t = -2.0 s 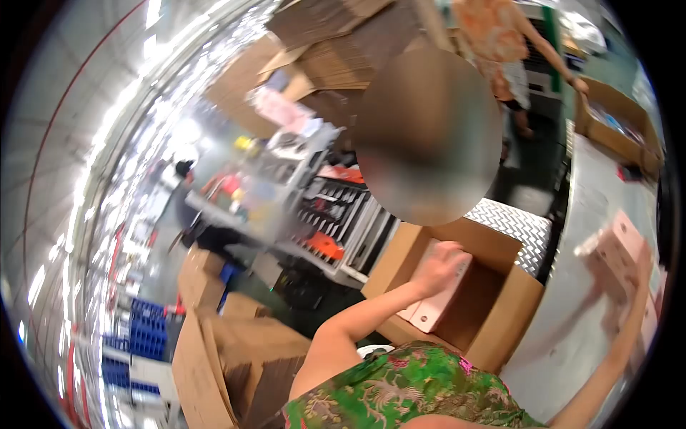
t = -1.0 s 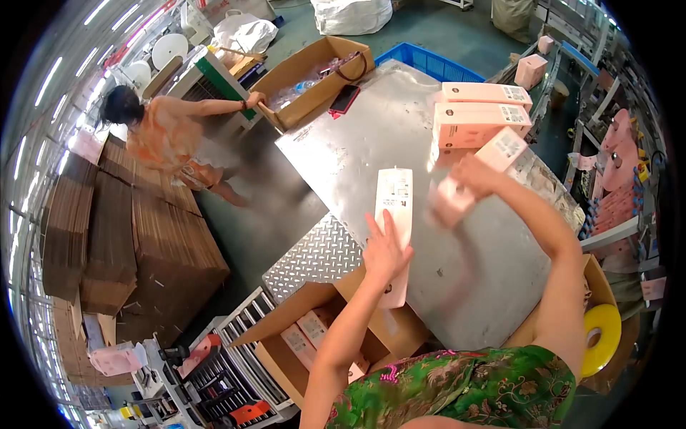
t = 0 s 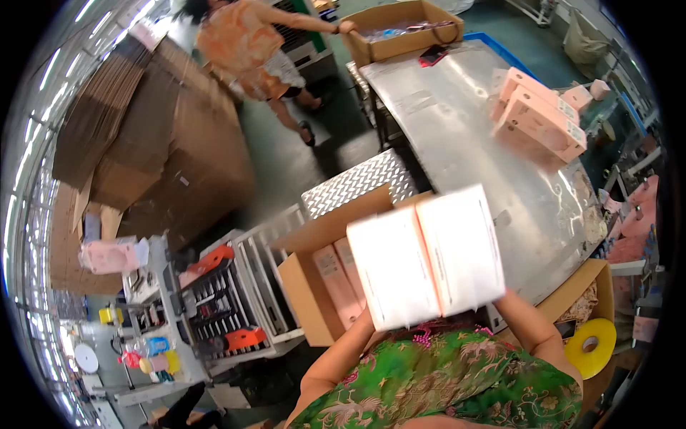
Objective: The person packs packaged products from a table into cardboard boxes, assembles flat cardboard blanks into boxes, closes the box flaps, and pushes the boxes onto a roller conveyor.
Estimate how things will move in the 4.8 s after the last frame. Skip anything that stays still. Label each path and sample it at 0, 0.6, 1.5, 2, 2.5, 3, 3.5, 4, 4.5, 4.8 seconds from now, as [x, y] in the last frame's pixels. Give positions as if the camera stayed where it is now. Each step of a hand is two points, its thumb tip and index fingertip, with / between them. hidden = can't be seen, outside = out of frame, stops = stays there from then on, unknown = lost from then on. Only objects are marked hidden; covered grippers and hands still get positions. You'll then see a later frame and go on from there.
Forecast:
pink product pack: [391, 268] [381, 274] [383, 253] stops
pink product pack: [461, 252] [407, 265] [407, 251] stops
pink product pack: [541, 127] [541, 127] [541, 127] [541, 127] [524, 148] [494, 194] [474, 236] [387, 255] [343, 283] [331, 279]
pink product pack: [536, 93] [536, 93] [536, 93] [532, 108] [527, 116] [530, 215] [508, 243] [452, 246] [370, 279] [359, 273]
left hand: [409, 289]/[396, 260] [368, 253]/[379, 259] [425, 301]/[425, 277] [426, 250]/[413, 229] [417, 248]/[410, 229] [455, 198]/[454, 205] [492, 217]/[492, 227] [415, 305]/[405, 280] [341, 287]/[321, 278] [358, 294]/[338, 279]
right hand: [457, 266]/[454, 243] [408, 261]/[417, 247] [505, 173]/[507, 166] [540, 101]/[547, 103] [524, 91]/[533, 101] [503, 184]/[509, 184] [548, 221]/[536, 222] [487, 267]/[472, 245] [374, 264]/[365, 274] [388, 282]/[387, 286]

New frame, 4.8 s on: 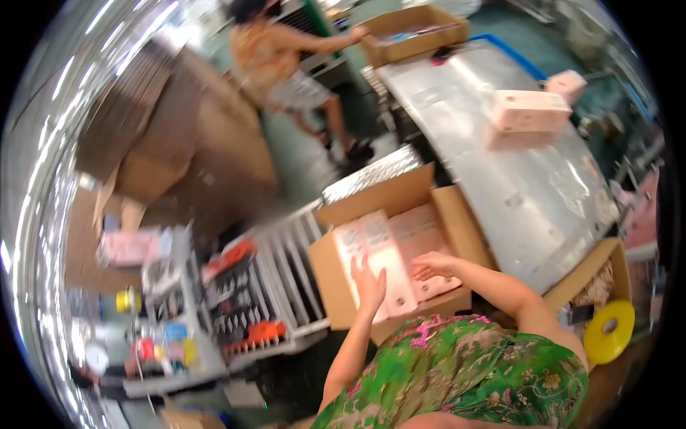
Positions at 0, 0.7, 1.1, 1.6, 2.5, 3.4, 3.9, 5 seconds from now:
pink product pack: [528, 112] [512, 124] [491, 192] [481, 180] [433, 242] [441, 232] [415, 249] [414, 250]
pink product pack: [565, 86] [565, 86] [545, 98] [529, 144] [484, 202] [479, 238] [442, 237] [439, 241]
left hand: [383, 270]/[365, 256] [468, 209]/[461, 186] [515, 186]/[510, 150] [511, 167]/[491, 134] [448, 280]/[418, 242] [450, 254]/[409, 233] [408, 258]/[390, 245] [312, 318]/[312, 318]
right hand: [412, 259]/[410, 265] [518, 122]/[512, 102] [529, 105]/[523, 85] [539, 166]/[529, 147] [485, 259]/[481, 236] [483, 226]/[468, 225] [445, 238]/[453, 228] [465, 256]/[471, 258]

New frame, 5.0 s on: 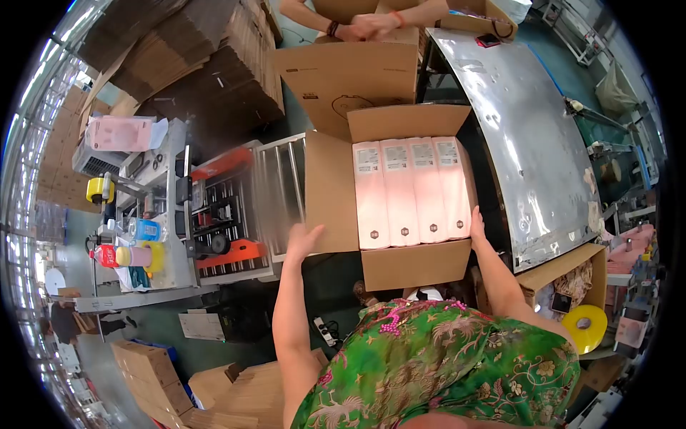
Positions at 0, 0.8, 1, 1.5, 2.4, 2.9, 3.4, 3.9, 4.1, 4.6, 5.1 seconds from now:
brown cardboard box: [402, 195] [360, 205] [362, 207] [363, 209] [362, 199] [317, 183] [252, 179] [203, 196] [199, 226] stops
left hand: [321, 228]/[318, 229] [361, 254]/[358, 230] [345, 256]/[329, 234] [308, 290]/[307, 267] [321, 203]/[302, 195] [280, 168]/[272, 155] [257, 165]/[243, 154] [237, 196]/[217, 190] [207, 261]/[190, 264] outside outside
right hand: [476, 205]/[477, 213] [389, 257]/[392, 229] [371, 267]/[366, 240] [376, 256]/[369, 241] [406, 185]/[407, 171] [367, 176]/[384, 162] [290, 156]/[295, 138] [292, 164]/[294, 160] [339, 184]/[341, 188] [351, 219]/[352, 219] [346, 240]/[347, 239]

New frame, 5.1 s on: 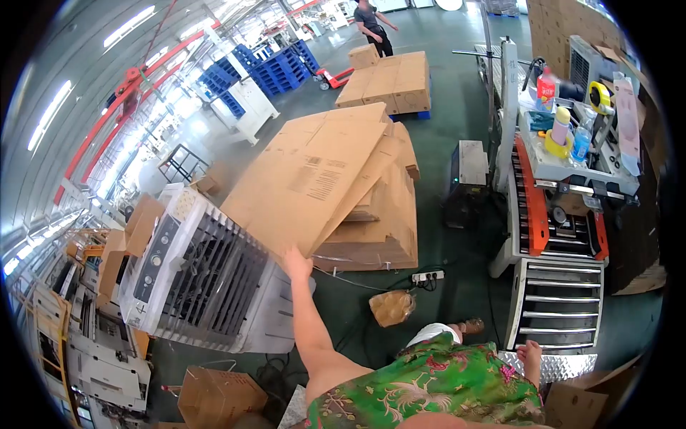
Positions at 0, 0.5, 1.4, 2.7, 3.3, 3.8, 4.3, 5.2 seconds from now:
brown cardboard box blank: [305, 182] [322, 178] [375, 168] [569, 400] [573, 400] [581, 370] [581, 364] [566, 385]
left hand: [311, 257]/[294, 241] [361, 241]/[357, 235] [420, 195]/[428, 184] [634, 319]/[627, 286] [613, 318]/[615, 315] [600, 321]/[623, 311] [555, 369]/[562, 375] [594, 370]/[605, 367]
right hand: [529, 339]/[527, 339] [527, 330]/[524, 330] [567, 326]/[585, 310] outside unknown

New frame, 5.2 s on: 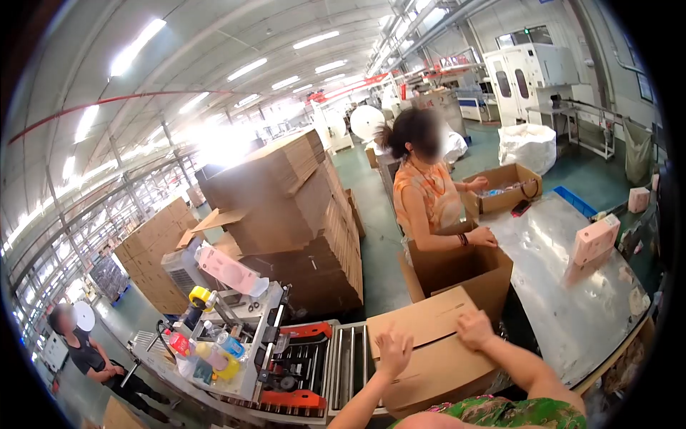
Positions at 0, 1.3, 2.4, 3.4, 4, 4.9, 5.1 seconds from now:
brown cardboard box blank: [431, 349] [401, 357] [438, 370] [439, 363] [435, 377] [439, 359] [441, 357]
left hand: [410, 338]/[406, 327] [461, 359]/[458, 331] [387, 385]/[390, 394] [435, 415]/[443, 403] outside/[452, 425] outside/[442, 418] [431, 428]/[443, 412]
right hand: [457, 329]/[461, 325] [492, 320]/[481, 329] [476, 372]/[500, 358] [493, 364]/[504, 345] [497, 366]/[505, 344] stops

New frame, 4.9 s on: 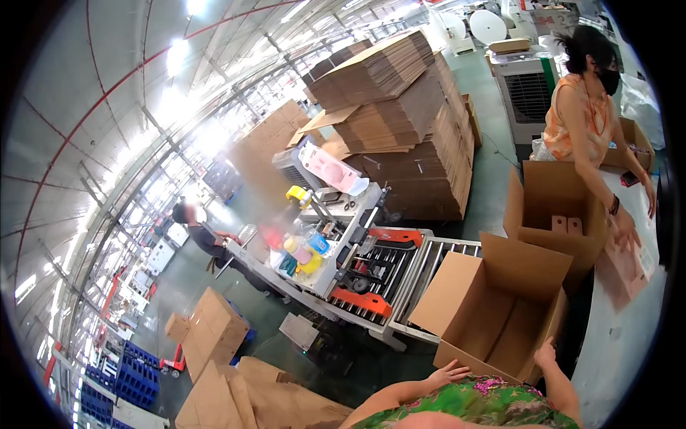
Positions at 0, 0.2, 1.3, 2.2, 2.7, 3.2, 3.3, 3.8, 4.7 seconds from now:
brown cardboard box blank: [498, 311] [500, 311] [510, 295] [500, 303] [494, 303] [496, 307] [496, 288] [495, 291] [493, 315]
left hand: [448, 383]/[468, 375] [453, 380]/[471, 370] [260, 256]/[256, 276] [252, 328]/[252, 342] [283, 313]/[279, 343] [342, 302]/[328, 342] [360, 311]/[343, 347] [375, 323]/[364, 350] [382, 295]/[376, 299]

